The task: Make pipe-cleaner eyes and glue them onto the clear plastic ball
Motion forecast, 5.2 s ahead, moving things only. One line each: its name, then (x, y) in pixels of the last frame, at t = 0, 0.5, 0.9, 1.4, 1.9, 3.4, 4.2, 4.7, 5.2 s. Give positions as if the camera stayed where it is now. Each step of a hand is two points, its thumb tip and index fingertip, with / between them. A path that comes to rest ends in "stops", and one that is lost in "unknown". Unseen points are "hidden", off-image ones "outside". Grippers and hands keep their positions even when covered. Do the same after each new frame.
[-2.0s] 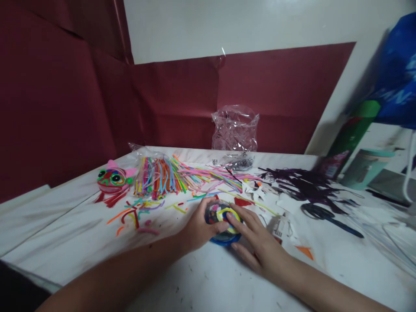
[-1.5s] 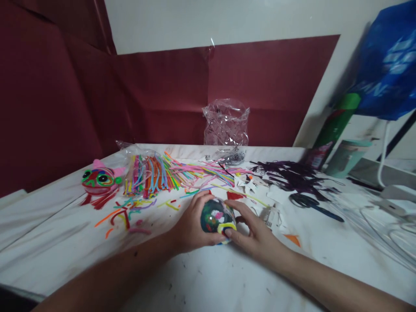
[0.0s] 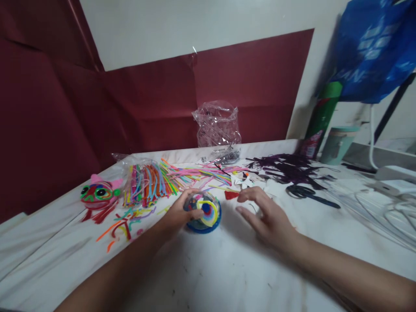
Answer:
clear plastic ball with blue base and pipe-cleaner eye: (203, 212) (197, 211) (204, 218) (206, 222) (209, 222) (209, 223) (208, 221) (205, 219) (200, 211)
white hot glue gun: (268, 220) (271, 227) (281, 226) (265, 257) (272, 268) (273, 269) (283, 266) (303, 180) (282, 207)
left hand: (203, 213)/(200, 194) (203, 218)/(198, 193) (211, 236)/(208, 201) (211, 243)/(213, 206) (213, 244)/(215, 208) (213, 246)/(215, 208) (212, 243)/(214, 206) (209, 236)/(210, 202) (204, 224)/(201, 195)
right hand: (240, 208)/(236, 204) (271, 220)/(281, 224) (296, 242)/(292, 237) (272, 266)/(258, 262) (274, 279)/(264, 276) (267, 273)/(269, 274) (284, 277)/(269, 259) (290, 190)/(292, 190) (291, 213)/(293, 208)

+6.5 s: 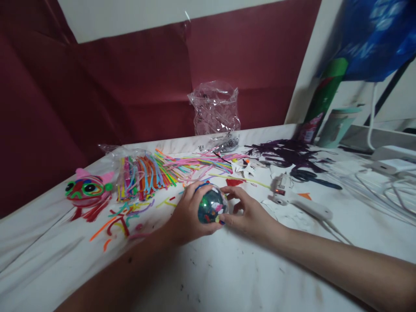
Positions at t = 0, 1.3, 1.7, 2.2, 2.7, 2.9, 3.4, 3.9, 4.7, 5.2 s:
clear plastic ball with blue base and pipe-cleaner eye: (212, 206) (207, 203) (201, 198) (203, 198) (207, 202) (207, 203) (208, 204) (209, 206) (206, 203) (205, 203)
left hand: (217, 224)/(212, 188) (211, 211)/(206, 186) (199, 194)/(194, 180) (200, 192)/(195, 180) (204, 200)/(199, 182) (206, 201)/(200, 183) (207, 203)/(201, 184) (210, 205)/(204, 185) (206, 204)/(200, 182) (205, 201)/(199, 183)
right hand: (222, 214)/(220, 193) (225, 209)/(221, 195) (224, 214)/(218, 198) (229, 210)/(222, 195) (231, 218)/(213, 201) (229, 220)/(213, 202) (230, 222)/(213, 206) (229, 221)/(213, 206) (225, 213)/(221, 190) (227, 217)/(221, 189)

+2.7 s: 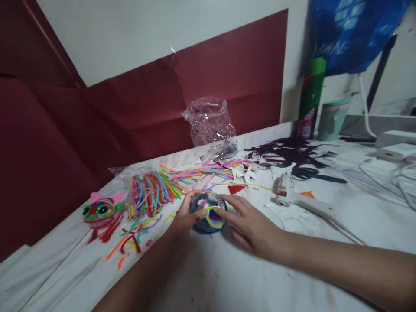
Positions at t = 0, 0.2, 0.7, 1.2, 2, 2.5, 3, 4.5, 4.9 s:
left hand: (205, 211)/(200, 193) (207, 212)/(201, 194) (208, 213)/(202, 195) (211, 215)/(205, 196) (208, 214)/(202, 193) (207, 212)/(201, 195) (194, 196)/(200, 191) (202, 203)/(204, 197) (196, 198)/(200, 189)
right hand: (233, 227)/(213, 211) (231, 228)/(213, 212) (233, 231)/(214, 216) (232, 229)/(214, 215) (228, 222)/(222, 199) (230, 226)/(222, 197) (231, 221)/(221, 200) (236, 191)/(241, 195) (248, 167)/(255, 168)

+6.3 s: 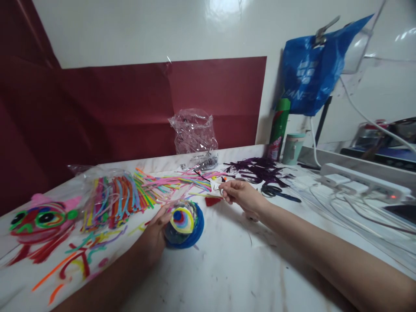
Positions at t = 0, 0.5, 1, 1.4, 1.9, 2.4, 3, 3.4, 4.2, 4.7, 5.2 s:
left hand: (173, 211)/(176, 199) (173, 213)/(177, 200) (173, 212)/(178, 199) (176, 212)/(181, 200) (175, 212)/(180, 201) (178, 215)/(178, 204) (186, 229)/(179, 207) (193, 238)/(180, 207) (194, 237)/(181, 206) (186, 231)/(178, 204) (191, 236)/(180, 205)
right hand: (219, 186)/(222, 191) (215, 202)/(214, 205) (211, 226)/(202, 227) (208, 237)/(189, 232) (210, 233)/(191, 227) (209, 225)/(199, 217) (203, 241)/(195, 228) (202, 242)/(195, 229) (202, 244)/(194, 230) (207, 232)/(197, 225) (206, 241)/(193, 234)

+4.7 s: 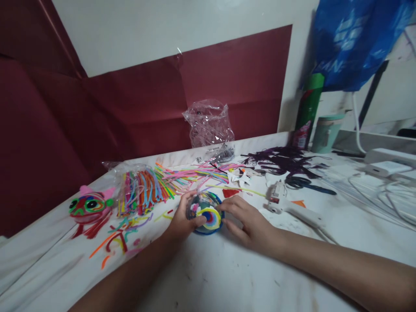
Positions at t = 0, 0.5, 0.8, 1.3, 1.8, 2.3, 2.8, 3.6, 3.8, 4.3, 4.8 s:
left hand: (206, 218)/(196, 194) (211, 223)/(199, 195) (208, 226)/(199, 194) (204, 215)/(199, 194) (204, 213)/(200, 195) (209, 220)/(200, 194) (212, 230)/(200, 194) (207, 235)/(202, 196) (205, 230)/(199, 195) (205, 224)/(198, 194) (207, 233)/(200, 195)
right hand: (226, 221)/(216, 213) (225, 229)/(212, 221) (226, 228)/(213, 221) (226, 227)/(213, 220) (222, 227)/(218, 197) (222, 226)/(218, 195) (222, 226)/(218, 195) (226, 223)/(215, 197) (244, 187)/(236, 173) (309, 204)/(307, 201) (302, 212)/(309, 218)

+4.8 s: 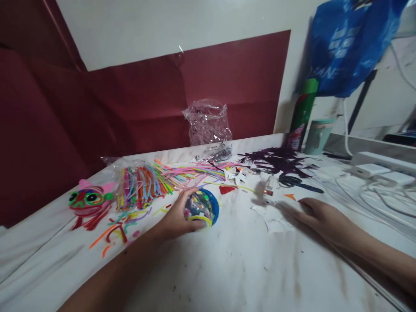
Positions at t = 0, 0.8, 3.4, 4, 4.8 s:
white hot glue gun: (281, 199) (220, 205) (214, 207) (237, 187) (260, 189)
left hand: (204, 225)/(198, 191) (207, 231)/(202, 193) (208, 236)/(203, 194) (206, 228)/(202, 194) (203, 211)/(196, 190)
right hand: (291, 207)/(298, 213) (251, 218)/(246, 219) (257, 217)/(252, 219) (261, 195)/(261, 195) (264, 193)/(274, 195)

